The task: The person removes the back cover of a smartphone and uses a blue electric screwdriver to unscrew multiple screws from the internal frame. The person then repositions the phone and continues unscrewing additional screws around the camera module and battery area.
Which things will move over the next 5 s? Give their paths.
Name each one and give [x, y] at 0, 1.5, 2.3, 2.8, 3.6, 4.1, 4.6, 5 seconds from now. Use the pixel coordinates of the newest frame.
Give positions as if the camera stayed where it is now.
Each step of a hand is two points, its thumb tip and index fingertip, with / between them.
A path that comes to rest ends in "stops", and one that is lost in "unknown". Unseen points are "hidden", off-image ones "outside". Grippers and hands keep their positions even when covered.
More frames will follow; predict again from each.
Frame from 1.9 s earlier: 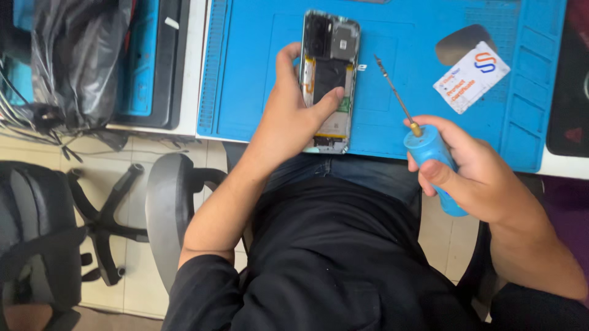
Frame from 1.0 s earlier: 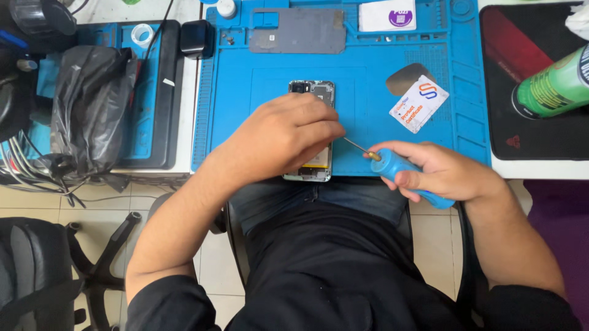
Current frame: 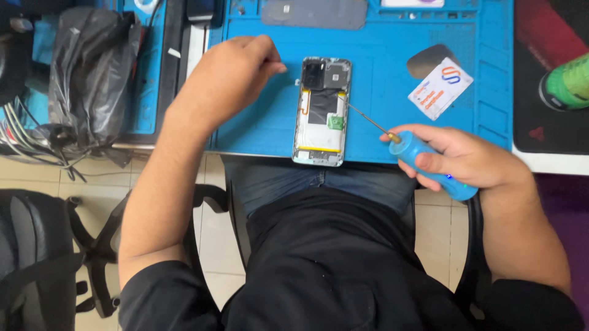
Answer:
smartphone with back cover removed: [322, 111] [293, 87] [278, 94] [277, 96] [290, 103] [289, 104] [290, 106] [299, 107]
blue electric screwdriver: [429, 164] [410, 178] [406, 187] [395, 197] [395, 193] stops
left hand: [281, 65]/[267, 59] [320, 104]/[290, 59] [311, 101]/[269, 60] [301, 102]/[298, 67] [315, 111]/[313, 76] [312, 112]/[310, 77] [315, 115]/[315, 82] [322, 120]/[326, 88]
right hand: [412, 162]/[378, 144] [424, 158]/[386, 134] [408, 176]/[387, 151] [395, 192]/[373, 165] [395, 186]/[374, 158] [395, 188]/[374, 160] [394, 187]/[374, 157] [396, 185]/[378, 152]

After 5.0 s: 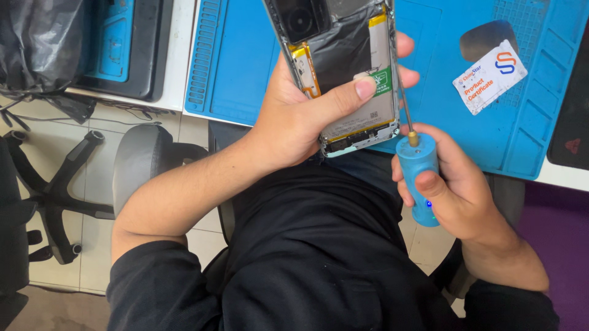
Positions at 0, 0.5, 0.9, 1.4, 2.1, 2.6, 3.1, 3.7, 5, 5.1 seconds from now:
smartphone with back cover removed: [341, 59] [349, 65] [355, 68] [356, 69] [335, 72] [342, 78] [353, 95] [341, 81] [330, 122] [328, 122]
blue electric screwdriver: [420, 178] [423, 174] [424, 173] [424, 171] [406, 178] [407, 176] [418, 167] [408, 173] [420, 170] [419, 171]
left hand: [370, 84]/[381, 37] [374, 93]/[385, 43] [376, 102]/[389, 55] [377, 101]/[393, 52] [364, 67]/[352, 37] [368, 79]/[354, 52] [375, 96]/[362, 66] [367, 81]/[351, 54] [360, 82]/[336, 59] [362, 76]/[333, 63]

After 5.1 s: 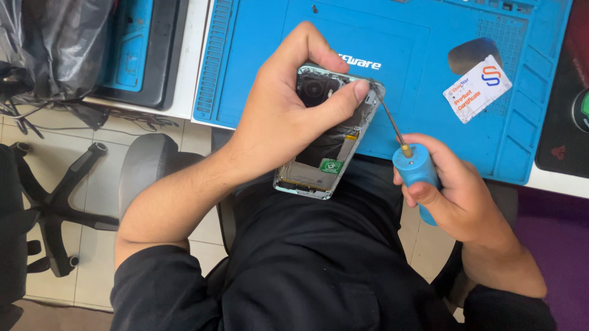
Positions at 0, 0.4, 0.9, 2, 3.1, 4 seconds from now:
smartphone with back cover removed: [329, 133] [332, 135] [322, 147] [318, 130] [355, 110] [355, 110]
blue electric screwdriver: [418, 180] [418, 181] [437, 179] [459, 187] [455, 141] [449, 167]
left hand: [361, 91]/[333, 78] [364, 89]/[339, 81] [367, 109]/[347, 99] [349, 83]/[334, 68] [396, 107]/[421, 78] [327, 98]/[333, 77]
right hand: [414, 186]/[401, 142] [413, 187]/[402, 141] [425, 198]/[421, 147] [427, 213]/[421, 153] [430, 162]/[437, 116] [429, 190]/[427, 140]

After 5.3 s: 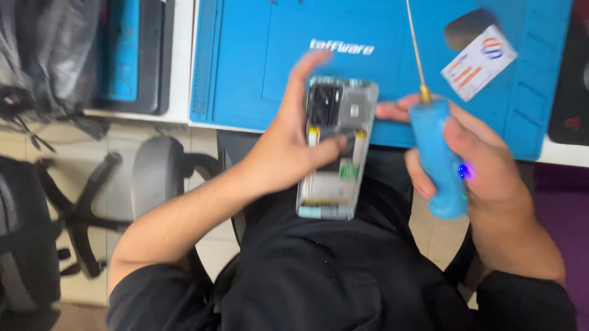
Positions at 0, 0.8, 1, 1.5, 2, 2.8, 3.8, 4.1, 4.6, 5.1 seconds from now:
smartphone with back cover removed: [335, 147] [309, 197] [312, 200] [312, 203] [314, 203] [316, 205] [315, 203] [315, 200] [318, 192] [313, 193]
blue electric screwdriver: [438, 156] [461, 208] [469, 199] [477, 176] [489, 149] [449, 163] [448, 192] [433, 194] [429, 189] [445, 174]
left hand: [337, 138]/[322, 60] [328, 158]/[342, 147] [328, 164]/[341, 154] [330, 165]/[343, 159] [335, 165]/[351, 161] [322, 165]/[354, 156] [328, 178]/[347, 149] [326, 171]/[339, 150] [324, 166]/[335, 147] [332, 164]/[344, 146]
right hand: [455, 117]/[405, 101] [449, 232]/[431, 184] [452, 227]/[436, 173] [473, 205]/[450, 147] [495, 154]/[464, 142] [458, 190]/[422, 142] [435, 220]/[419, 161] [423, 221]/[412, 164] [416, 218]/[407, 163] [432, 205]/[414, 150]

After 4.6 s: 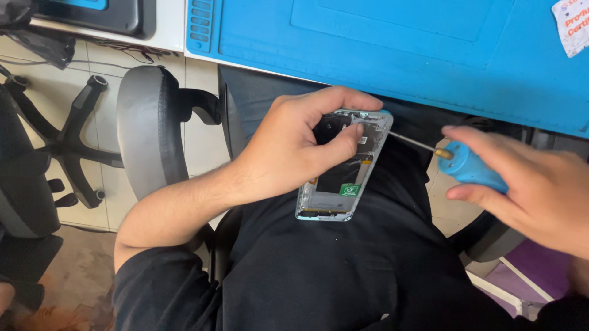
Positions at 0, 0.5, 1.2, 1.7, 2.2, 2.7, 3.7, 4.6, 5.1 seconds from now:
smartphone with back cover removed: [342, 167] [338, 170] [351, 163] [351, 163] [352, 163] [353, 160] [352, 165] [355, 168] [363, 146]
blue electric screwdriver: [470, 166] [494, 150] [426, 184] [419, 186] [425, 177] [435, 175] [471, 148] [545, 95] [546, 133]
left hand: [353, 136]/[370, 111] [367, 135]/[385, 113] [361, 131]/[380, 100] [367, 124]/[378, 102] [364, 130]/[377, 105] [367, 125]/[378, 101] [367, 131]/[378, 109] [376, 132]/[391, 110] [379, 98]/[378, 80]
right hand: [449, 198]/[447, 133] [470, 184]/[460, 116] [414, 201]/[401, 157] [409, 200]/[397, 158] [411, 196]/[408, 145] [417, 198]/[418, 143] [446, 179]/[457, 111] [461, 153]/[489, 70] [509, 163]/[535, 79]

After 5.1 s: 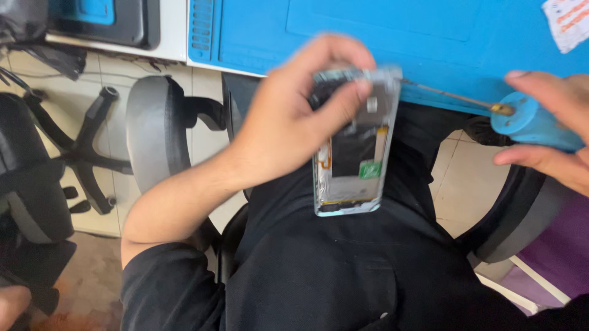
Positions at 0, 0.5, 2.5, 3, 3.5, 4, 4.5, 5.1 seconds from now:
smartphone with back cover removed: [354, 143] outside [434, 22] [440, 18] outside [366, 98] [368, 92] [368, 98]
blue electric screwdriver: [534, 123] outside outside outside [586, 39] [472, 160] [457, 168] [460, 160]
left hand: [362, 93]/[359, 76] outside outside [379, 70]/outside outside [396, 51]/[398, 28] [401, 57]/[396, 29] [399, 55]/[395, 27]
right hand: [502, 155]/[516, 73] [539, 120]/outside outside [550, 36]/outside [533, 41]/outside [479, 165]/[435, 118] [466, 168]/[422, 126] [459, 164]/[424, 125]

